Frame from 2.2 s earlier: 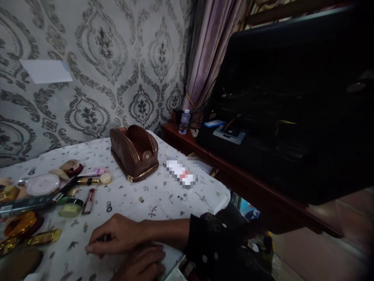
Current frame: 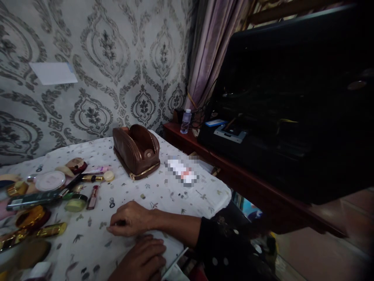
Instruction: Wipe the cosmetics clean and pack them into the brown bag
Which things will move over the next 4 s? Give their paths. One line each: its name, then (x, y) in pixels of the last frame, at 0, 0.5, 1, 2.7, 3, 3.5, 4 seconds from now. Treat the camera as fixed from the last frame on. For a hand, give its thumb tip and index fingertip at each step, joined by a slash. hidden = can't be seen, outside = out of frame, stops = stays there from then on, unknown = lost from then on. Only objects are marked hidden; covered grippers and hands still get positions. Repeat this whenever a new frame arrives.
black makeup tube: (72, 184) (72, 184) (72, 184) (55, 179) (48, 174) (56, 165) (58, 168)
left hand: (160, 265)/(164, 263) (165, 267)/(164, 263) (61, 267)/(72, 243) outside/(2, 193) (7, 205)/(23, 182) (19, 186)/(12, 173) outside
right hand: (108, 233)/(112, 229) (111, 225)/(119, 230) (105, 196)/(102, 190) (54, 184)/(59, 176) (47, 177)/(54, 171) (56, 167)/(63, 163) (76, 165)/(75, 163)

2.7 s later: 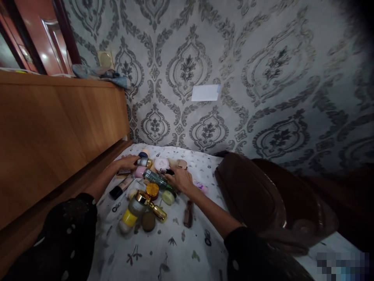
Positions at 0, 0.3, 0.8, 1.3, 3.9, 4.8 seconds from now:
dark red bottle with white cap: (126, 169) (128, 160) stops
black makeup tube: (168, 172) (165, 164) (170, 160) (173, 165) stops
left hand: (136, 168)/(141, 160) (141, 170)/(152, 160) (147, 161)/(148, 150) (139, 151)/(138, 147) (145, 147)/(144, 144) (135, 186)/(136, 186)
right hand: (167, 175)/(169, 170) (163, 166)/(167, 164) (169, 161)/(172, 160) (184, 170)/(182, 167) (185, 173)/(184, 177) (167, 187)/(165, 178)

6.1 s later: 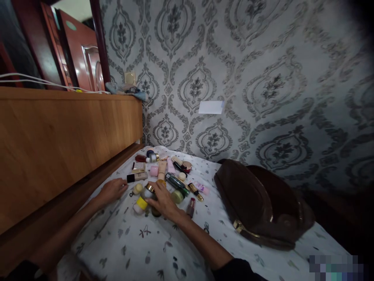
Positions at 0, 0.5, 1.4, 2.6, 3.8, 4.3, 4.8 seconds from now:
dark red jar with rose-gold lid: (186, 167) (186, 167) (186, 166) (185, 225) (179, 231) stops
left hand: (127, 187)/(127, 189) (122, 182)/(120, 185) (141, 196)/(144, 193) (154, 168)/(151, 170) (148, 216)/(156, 211) (163, 208)/(175, 206) (149, 218)/(162, 208)
right hand: (146, 201)/(147, 184) (149, 190)/(146, 186) (182, 166)/(187, 162) (179, 232)/(182, 209) (193, 222)/(192, 208) (191, 188)/(190, 177) (190, 222)/(188, 204)

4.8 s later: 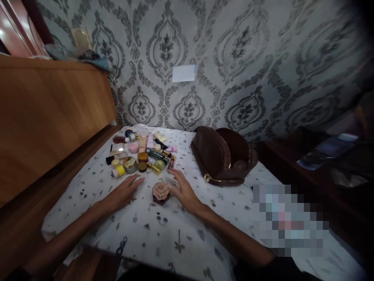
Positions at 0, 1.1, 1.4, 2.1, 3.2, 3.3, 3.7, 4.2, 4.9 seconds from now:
small white wipe: hidden (154, 188) (149, 189) (161, 185) (164, 189) (162, 187) (153, 190) (161, 198) (155, 184)
left hand: (133, 189)/(144, 178) (155, 185)/(154, 186) (152, 178)/(148, 184) (160, 187)/(166, 178) (161, 192)/(170, 193) (160, 188)/(168, 187) (149, 188)/(156, 185) (155, 200)/(165, 198) (152, 183)/(161, 183)
right hand: (168, 183)/(166, 169) (155, 203)/(159, 185) (156, 203)/(159, 184) (156, 203)/(159, 186) (157, 202)/(162, 186) (158, 202)/(162, 187) (161, 200)/(163, 183) (162, 199)/(163, 180) (160, 203)/(165, 175)

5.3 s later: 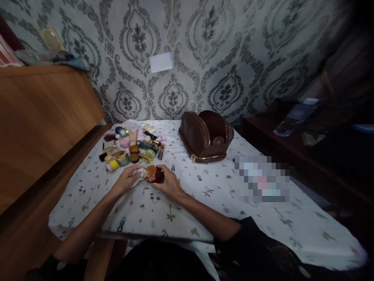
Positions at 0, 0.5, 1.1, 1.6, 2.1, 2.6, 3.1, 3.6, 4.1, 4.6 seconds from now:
dark red jar with rose-gold lid: (155, 174) (157, 173) (151, 178) (158, 168) (163, 167) (166, 169) (164, 169) (162, 173) (162, 175) (165, 174)
small white wipe: (143, 174) (154, 179) (147, 168) (146, 164) (149, 164) (159, 170) (157, 174) (152, 174) (152, 170) (157, 170)
left hand: (144, 173)/(146, 170) (149, 182)/(157, 177) (149, 164)/(149, 165) (151, 162)/(150, 160) (153, 164)/(155, 161) (157, 171)/(165, 168) (156, 175)/(162, 172) (152, 173)/(156, 170) (153, 169)/(156, 166) (156, 170)/(161, 166)
right hand: (151, 183)/(154, 168) (155, 181)/(155, 166) (148, 189)/(151, 165) (158, 169)/(159, 158) (166, 159)/(162, 161) (165, 159)/(162, 163) (164, 160)/(163, 158) (161, 166)/(162, 167) (159, 170)/(160, 170) (164, 168)/(162, 164)

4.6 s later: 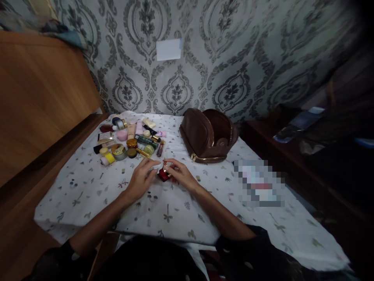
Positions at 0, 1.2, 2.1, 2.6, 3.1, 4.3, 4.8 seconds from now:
right hand: (164, 166)/(162, 162) (167, 164)/(170, 166) (164, 169)/(164, 164) (167, 164)/(167, 162) stops

